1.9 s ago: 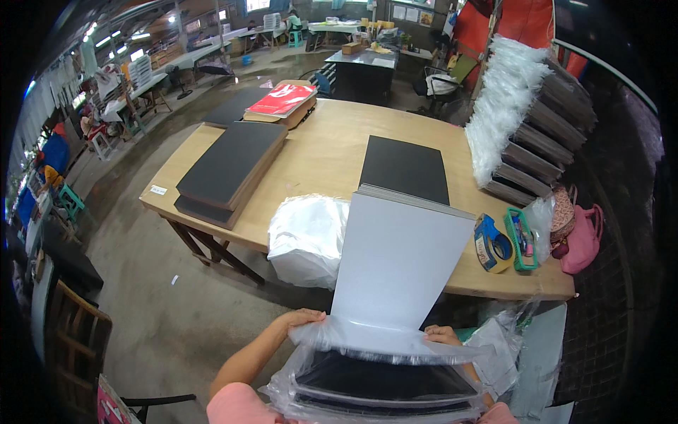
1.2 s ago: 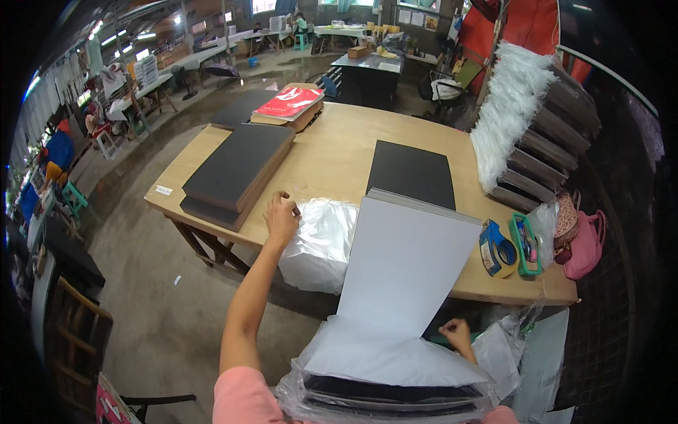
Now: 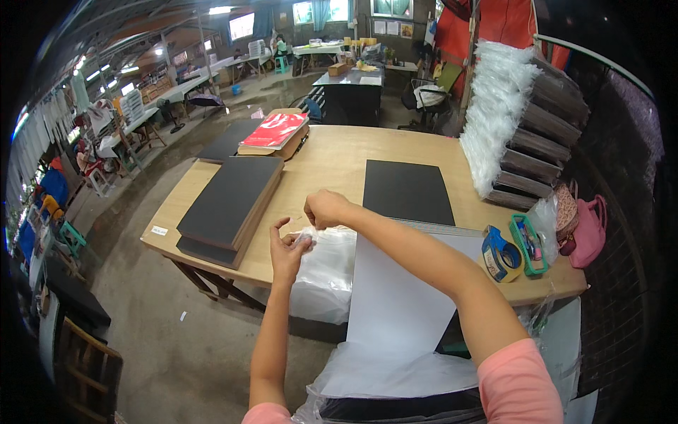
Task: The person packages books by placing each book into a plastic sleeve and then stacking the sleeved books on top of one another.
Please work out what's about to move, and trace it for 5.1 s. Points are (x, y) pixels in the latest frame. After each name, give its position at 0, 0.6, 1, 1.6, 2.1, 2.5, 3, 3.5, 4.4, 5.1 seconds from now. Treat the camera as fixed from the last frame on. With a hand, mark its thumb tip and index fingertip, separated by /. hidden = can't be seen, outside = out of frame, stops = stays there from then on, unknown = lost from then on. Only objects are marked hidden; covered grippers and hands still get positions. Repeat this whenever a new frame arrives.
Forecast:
black and white board: (400, 302) (400, 302) (400, 302) (412, 299) (416, 319) (395, 379) (409, 382) (404, 379) stops
clear plastic sleeve: (321, 265) (321, 320) (436, 388) (449, 282) (457, 315) (407, 390) stops
clear plastic sleeve: hidden hidden hidden hidden hidden hidden hidden (314, 272) (323, 271) (301, 346)
left hand: (311, 240)/(291, 219) (265, 312)/(291, 310) (270, 334)/(314, 337) (359, 256)/(366, 231) (355, 288)/(358, 291) (337, 340)/(332, 349) (366, 329)/(359, 313) (287, 241)/(279, 232) (304, 224)/(308, 238) (257, 333)/(277, 334)
right hand: (322, 226)/(317, 221) (324, 323)/(320, 323) (475, 339)/(460, 361) (492, 260)/(497, 268) (483, 288)/(472, 287) (437, 356)/(437, 357) (433, 330)/(438, 312) (461, 306)/(461, 299) (323, 233)/(307, 204) (347, 351)/(336, 354)

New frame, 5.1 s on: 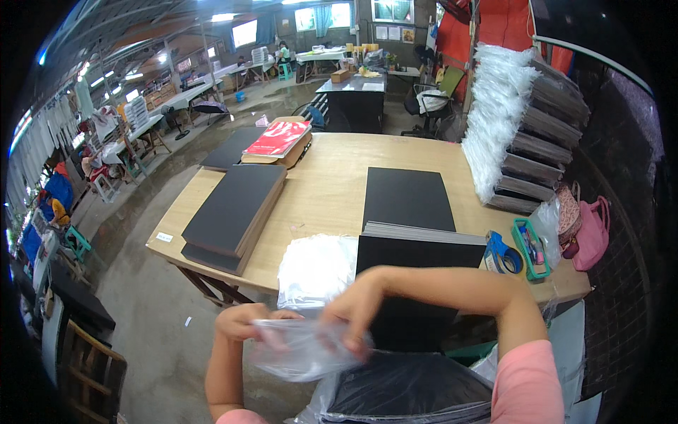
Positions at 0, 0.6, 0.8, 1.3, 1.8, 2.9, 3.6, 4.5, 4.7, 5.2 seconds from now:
black and white board: (415, 313) (415, 313) (415, 313) (421, 321) (401, 363) (407, 381) stops
clear plastic sleeve: (305, 348) (387, 343) (420, 292) (423, 305) (401, 367) (405, 386) stops
black and white board: hidden hidden hidden (406, 304) (406, 304) (406, 304) (406, 304) (406, 304) (413, 296) (406, 332)
clear plastic sleeve: hidden hidden hidden hidden hidden (328, 289) (321, 306) (420, 330) (428, 279) (405, 328)
left hand: (263, 334)/(282, 335) (286, 337)/(325, 321) (367, 282)/(363, 255) (351, 304)/(358, 304) (345, 346)/(346, 348) (327, 233)/(313, 232) (316, 297)/(325, 306) (338, 314)/(338, 304) (358, 266)/(359, 255) (336, 311)/(344, 313)
right hand: (349, 353)/(338, 356) (515, 372)/(483, 386) (488, 293)/(486, 289) (495, 292)/(490, 290) (453, 354)/(452, 356) (337, 233)/(332, 219) (316, 283)/(317, 281) (496, 328)/(486, 322) (489, 263)/(489, 257) (477, 320)/(469, 320)

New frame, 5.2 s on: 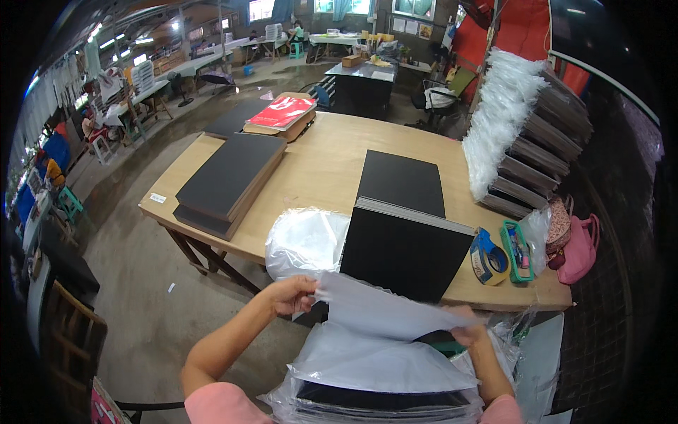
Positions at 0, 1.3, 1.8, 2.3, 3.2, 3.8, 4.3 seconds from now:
black and white board: (383, 312) (375, 364) stops
clear plastic sleeve: (383, 305) (373, 367) stops
black and white board: (403, 252) (403, 252) (403, 252) (403, 252) (403, 252) (403, 301) (388, 331)
clear plastic sleeve: hidden (305, 254) (310, 252) (306, 244) (381, 307) (407, 284) (388, 335)
left hand: (317, 283)/(325, 286) (295, 210)/(294, 197) (309, 215)/(305, 205) (310, 212)/(321, 230) (301, 285)/(314, 283) (347, 270)/(350, 258) (318, 300)/(319, 308)
right hand: (455, 311)/(448, 310) (377, 242)/(384, 228) (325, 186)/(321, 183) (329, 207)/(326, 203) (478, 323)/(471, 324) (484, 275)/(480, 274) (443, 343)/(438, 341)

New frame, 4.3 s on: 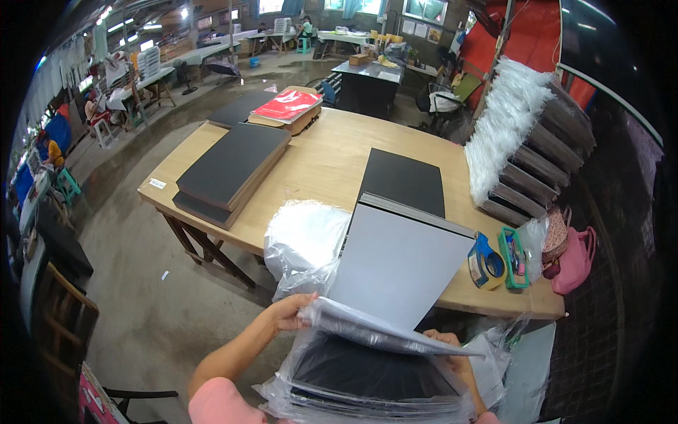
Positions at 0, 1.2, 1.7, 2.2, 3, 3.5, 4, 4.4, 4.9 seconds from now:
black and white board: (383, 330) (369, 355) stops
clear plastic sleeve: (383, 334) (366, 359) stops
clear plastic sleeve: hidden (304, 258) (307, 257) (305, 261) (305, 264) (304, 272) (359, 335) (363, 340) (368, 320)
left hand: (316, 295)/(316, 304) (280, 225)/(275, 218) (287, 219)/(273, 203) (279, 209)/(279, 206) (307, 208)/(296, 183) (291, 253)/(296, 267) (290, 279)/(321, 298) (291, 293)/(316, 314) (275, 266)/(338, 251)
right hand: (437, 345)/(432, 343) (393, 297)/(400, 288) (310, 229)/(302, 201) (304, 209)/(302, 206) (320, 198)/(317, 197) (307, 258)/(311, 262) (449, 307)/(427, 323) (463, 309)/(421, 328) (459, 327)/(422, 339)

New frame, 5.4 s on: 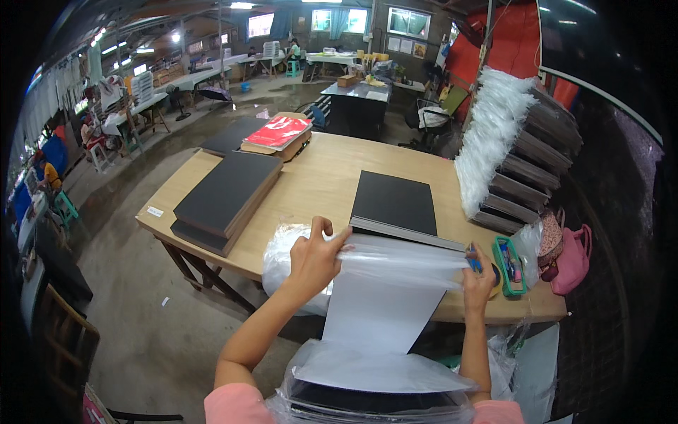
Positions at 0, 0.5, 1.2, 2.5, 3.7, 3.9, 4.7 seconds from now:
black and white board: (387, 295) (384, 332) (355, 373) stops
clear plastic sleeve: (400, 265) (383, 335) (353, 376) stops
black and white board: hidden (394, 281) (394, 281) (394, 281) (394, 281) (394, 281) (393, 321)
clear plastic sleeve: hidden hidden (301, 271) (299, 264) (351, 329) (365, 310) (398, 314)
left hand: (341, 251)/(345, 236) (319, 316)/(320, 317) (286, 247)/(290, 243) (297, 223)/(282, 200) (278, 289)/(308, 276) (293, 287)/(316, 260) (327, 296)/(329, 305)
right hand: (470, 264)/(467, 259) (435, 346)/(433, 348) (411, 351)/(418, 343) (309, 222)/(308, 217) (460, 343)/(435, 364) (464, 334)/(446, 335) (465, 311)/(456, 311)

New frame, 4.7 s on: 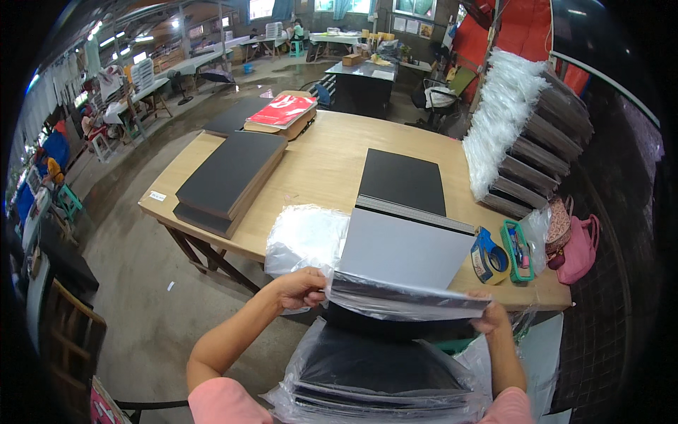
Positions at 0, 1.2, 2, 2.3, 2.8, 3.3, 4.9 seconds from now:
black and white board: (397, 305) (381, 353) stops
clear plastic sleeve: (403, 298) (378, 357) stops
black and white board: (403, 249) (403, 249) (403, 249) (403, 249) (403, 249) (403, 249) (394, 301)
clear plastic sleeve: hidden (299, 274) (292, 263) (291, 269) (306, 313) (341, 341) (399, 286)
left hand: (330, 279)/(332, 289) (283, 274)/(276, 273) (273, 255)/(266, 234) (274, 249)/(260, 224) (316, 304)/(325, 318) (267, 296)/(314, 325) (332, 270)/(339, 270)
right hand: (469, 295)/(460, 295) (390, 299)/(385, 288) (291, 227)/(289, 225) (279, 249)/(279, 239) (315, 270)/(313, 270) (433, 349)/(403, 352) (469, 292)/(463, 296)

